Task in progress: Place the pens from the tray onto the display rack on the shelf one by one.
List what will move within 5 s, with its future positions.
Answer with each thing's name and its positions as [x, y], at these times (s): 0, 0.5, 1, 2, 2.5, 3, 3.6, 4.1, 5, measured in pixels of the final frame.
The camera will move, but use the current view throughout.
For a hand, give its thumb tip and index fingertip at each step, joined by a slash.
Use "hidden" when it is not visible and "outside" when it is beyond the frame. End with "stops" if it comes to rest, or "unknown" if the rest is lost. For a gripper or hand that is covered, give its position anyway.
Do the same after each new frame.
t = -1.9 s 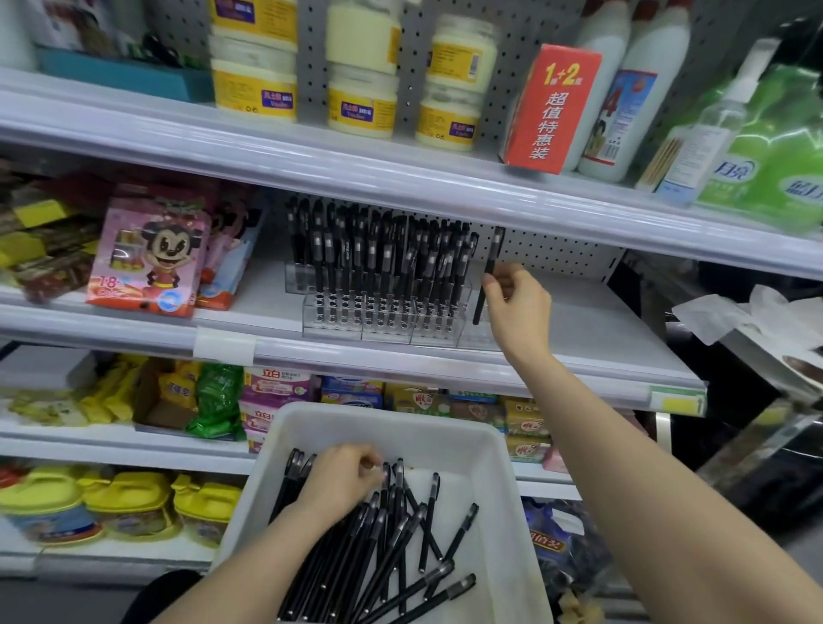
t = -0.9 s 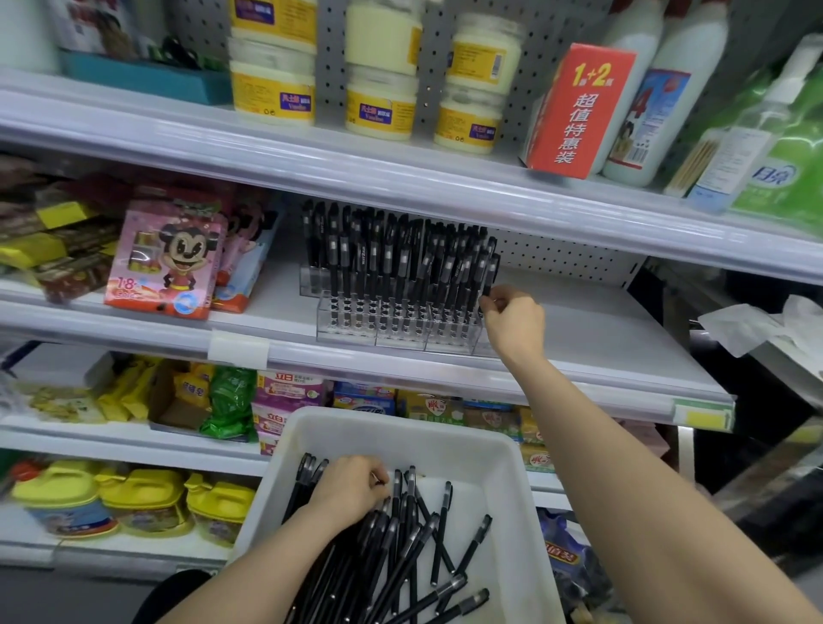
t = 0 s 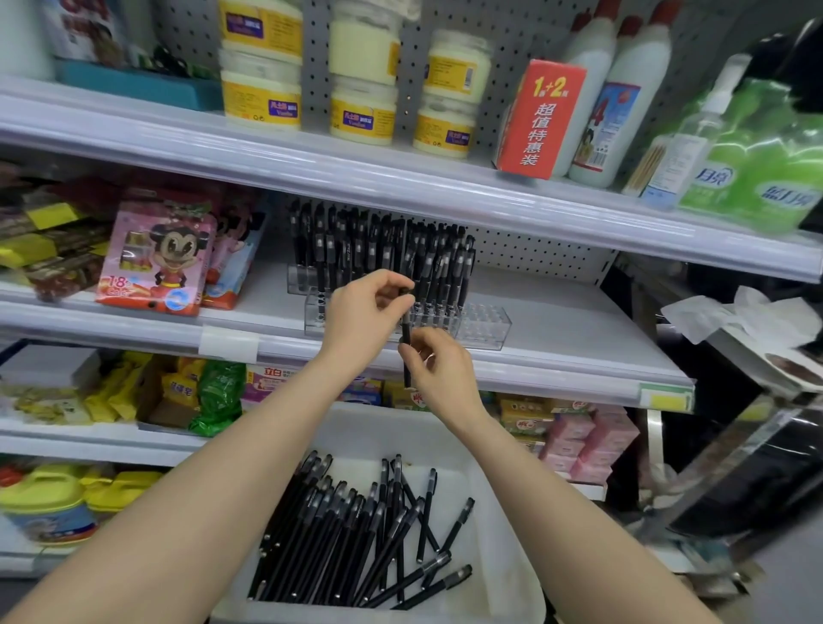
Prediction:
black capped pen: [406, 342] [424, 331] [481, 293] [480, 283] [476, 286] [479, 291] stops
black capped pen: hidden hidden hidden hidden hidden [370, 479] [426, 357] [500, 310] [510, 273]
left hand: [410, 295]/[414, 285] [416, 308]/[409, 287] [397, 457]/[394, 449] [375, 472]/[380, 465] [376, 472]/[379, 470] [384, 435]/[392, 427] [419, 301]/[433, 292] [421, 322]/[429, 305] [411, 330]/[424, 311]
right hand: [403, 344]/[404, 348] [420, 335]/[419, 337] [480, 300]/[476, 301] [480, 292]/[477, 291] [475, 298]/[479, 302] [491, 306]/[494, 292] [426, 345]/[425, 342] [500, 307]/[497, 312] [512, 272]/[511, 276]

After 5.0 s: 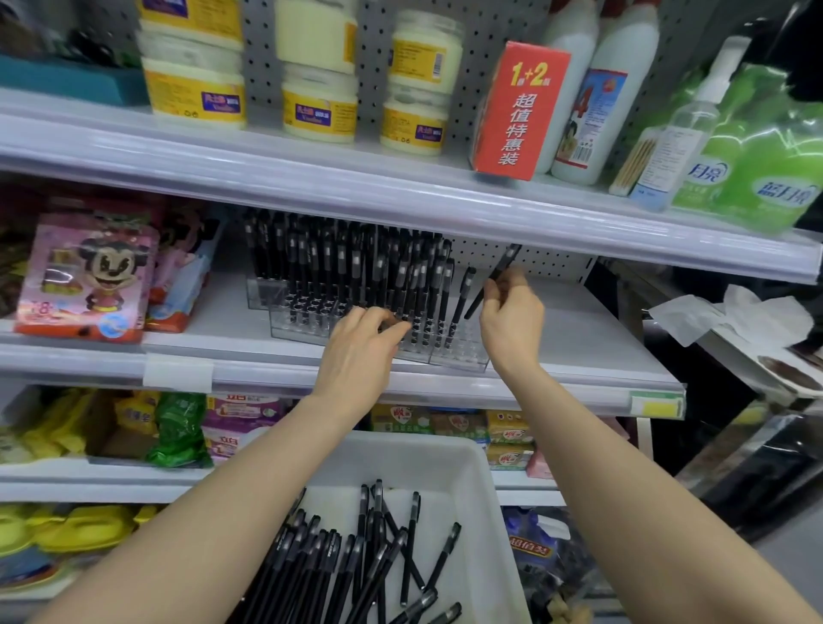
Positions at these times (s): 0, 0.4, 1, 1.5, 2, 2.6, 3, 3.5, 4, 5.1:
black capped pen: [491, 282] [485, 286] [467, 299] stops
black capped pen: hidden hidden hidden hidden hidden [381, 488] [418, 457] [512, 311] [502, 283] [485, 297]
left hand: [386, 347]/[399, 325] [384, 350]/[401, 326] [385, 357]/[403, 325] [370, 403]/[381, 374] [361, 508]/[356, 496] [386, 481]/[379, 480] [383, 488]/[392, 477] [383, 500]/[384, 497] [379, 491]/[388, 488] [383, 407]/[368, 387]
right hand: [493, 280]/[492, 283] [487, 285]/[487, 283] [469, 309]/[469, 310] [448, 358]/[449, 339] [397, 475]/[392, 459] [392, 461]/[391, 468] [420, 423]/[428, 439] [530, 286]/[524, 297] [518, 260]/[518, 262] [436, 339]/[432, 343]

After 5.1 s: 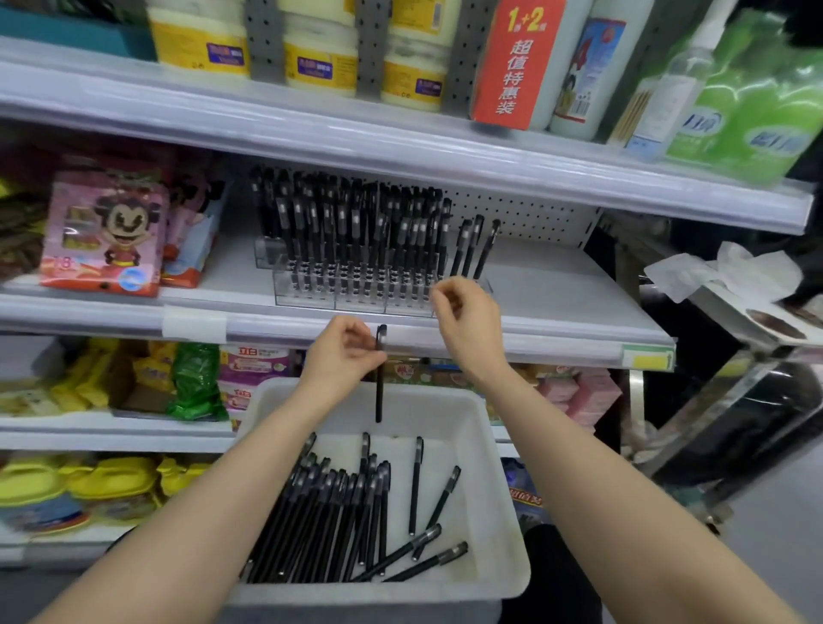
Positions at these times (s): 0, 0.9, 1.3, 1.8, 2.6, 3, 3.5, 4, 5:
black capped pen: [379, 373] [325, 223] [297, 225] [291, 250] hidden hidden hidden hidden hidden
black capped pen: hidden hidden hidden hidden hidden [313, 472] [337, 443] [360, 349] [302, 250]
left hand: [386, 356]/[371, 337] [288, 290]/[269, 267] [279, 292]/[274, 269] [277, 294]/[272, 267] [336, 467]/[330, 453] [335, 428]/[336, 422] [333, 394]/[335, 387] [350, 496]/[343, 478] [344, 490]/[339, 482]
right hand: [436, 292]/[432, 295] [328, 191]/[330, 194] [298, 201]/[304, 202] [292, 227]/[298, 230] [386, 417]/[380, 425] [351, 443]/[348, 451] [336, 435]/[341, 441] [359, 335]/[363, 340] [300, 234]/[306, 236]

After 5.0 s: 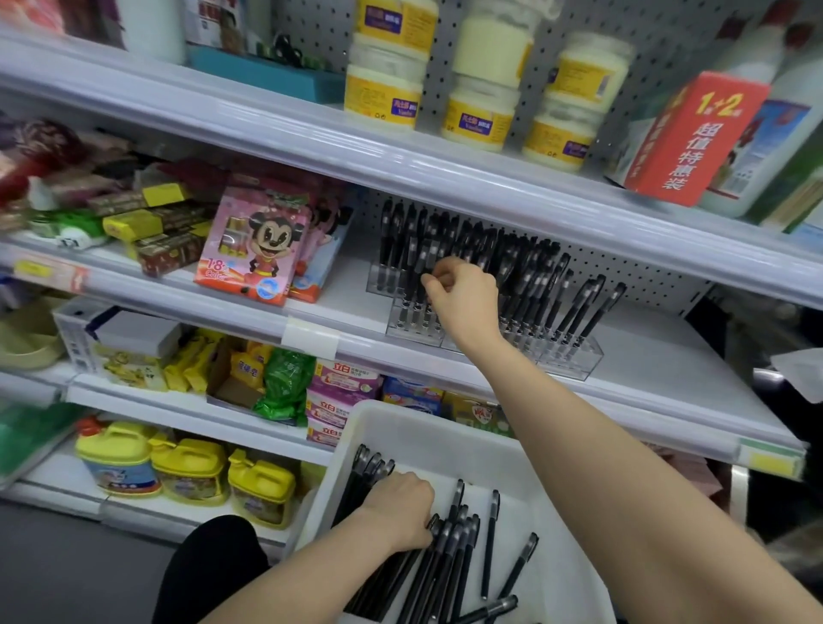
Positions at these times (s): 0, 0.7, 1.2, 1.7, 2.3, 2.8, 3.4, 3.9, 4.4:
black capped pen: hidden [431, 363] [460, 340] [458, 271] [440, 293] hidden hidden hidden hidden
black capped pen: hidden hidden hidden hidden hidden [389, 537] [453, 402] [499, 277] [462, 284]
left hand: [419, 528]/[413, 518] [429, 336]/[424, 332] [439, 372]/[440, 363] [402, 495]/[401, 479] [409, 505]/[403, 484] [420, 489]/[413, 487] [430, 376]/[429, 381] [388, 492]/[387, 484] [397, 484]/[390, 488]
right hand: [428, 271]/[431, 273] [439, 329]/[435, 330] [462, 327]/[463, 324] [462, 253]/[464, 246] [444, 284]/[443, 285] [457, 383]/[452, 388] [448, 390]/[455, 396] [497, 267]/[493, 276] [462, 269]/[462, 272]

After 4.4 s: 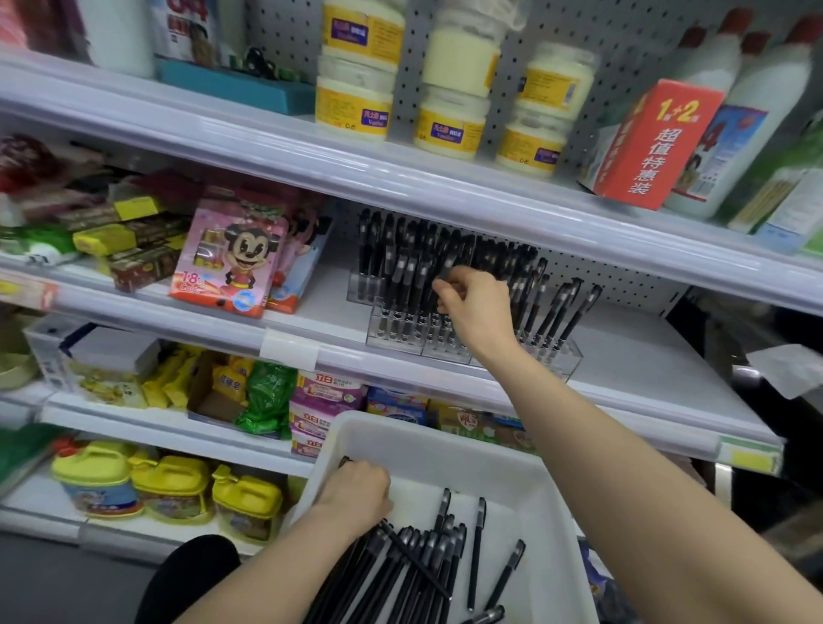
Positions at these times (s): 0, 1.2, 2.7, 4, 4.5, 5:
black capped pen: [414, 560] [423, 432] [458, 281] hidden hidden hidden
black capped pen: hidden hidden hidden [424, 396] [457, 377] [480, 283]
left hand: [382, 495]/[375, 499] [408, 384]/[409, 376] [367, 477]/[371, 476] [426, 366]/[422, 359] [411, 421]/[409, 410] [359, 476]/[372, 463]
right hand: [439, 276]/[440, 280] [430, 398]/[432, 387] [458, 260]/[460, 257] [440, 397]/[439, 386] [458, 384]/[459, 386] [480, 293]/[480, 291]

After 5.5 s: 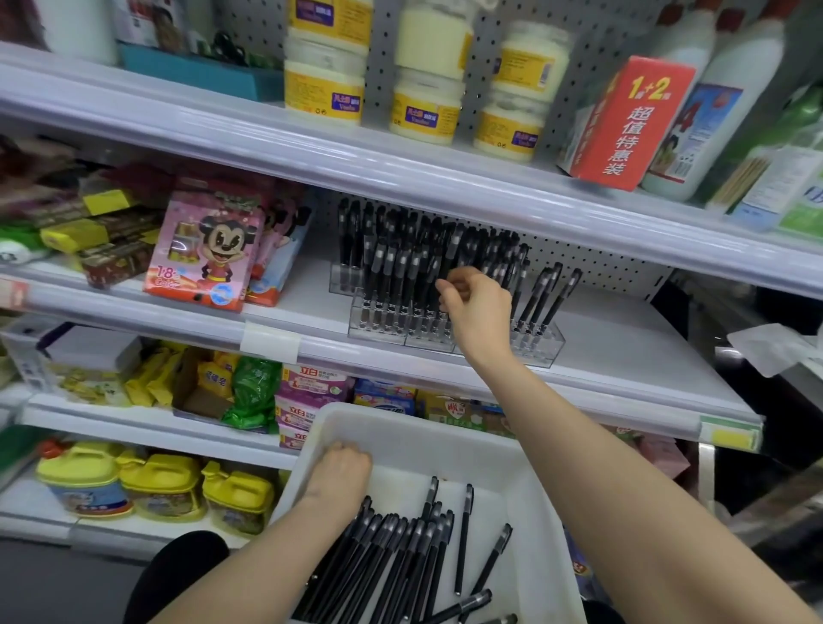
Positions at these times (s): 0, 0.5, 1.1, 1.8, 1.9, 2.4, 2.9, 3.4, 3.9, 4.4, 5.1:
black capped pen: [446, 273] [433, 293] hidden hidden hidden hidden hidden hidden hidden hidden hidden
black capped pen: hidden hidden [385, 444] [436, 383] [441, 382] [478, 304] [464, 269] [455, 286] [449, 293] hidden hidden
black capped pen: hidden hidden hidden hidden hidden hidden hidden hidden hidden [383, 453] [490, 305]
left hand: [339, 472]/[354, 460] [350, 472]/[361, 464] [404, 400]/[407, 385] [417, 349]/[419, 337] [405, 372]/[406, 357] [351, 458]/[370, 444] [342, 470]/[355, 459] [342, 473]/[360, 455] [347, 472]/[366, 460] [397, 393]/[410, 381] [394, 346]/[414, 314]
right hand: [442, 278]/[444, 277] [433, 301]/[435, 306] [445, 338]/[441, 333] [432, 383]/[433, 386] [436, 381]/[438, 383] [478, 302]/[475, 299] [462, 269]/[467, 260] [456, 287]/[458, 289] [448, 300]/[449, 303] [432, 363]/[430, 366] [493, 300]/[490, 304]

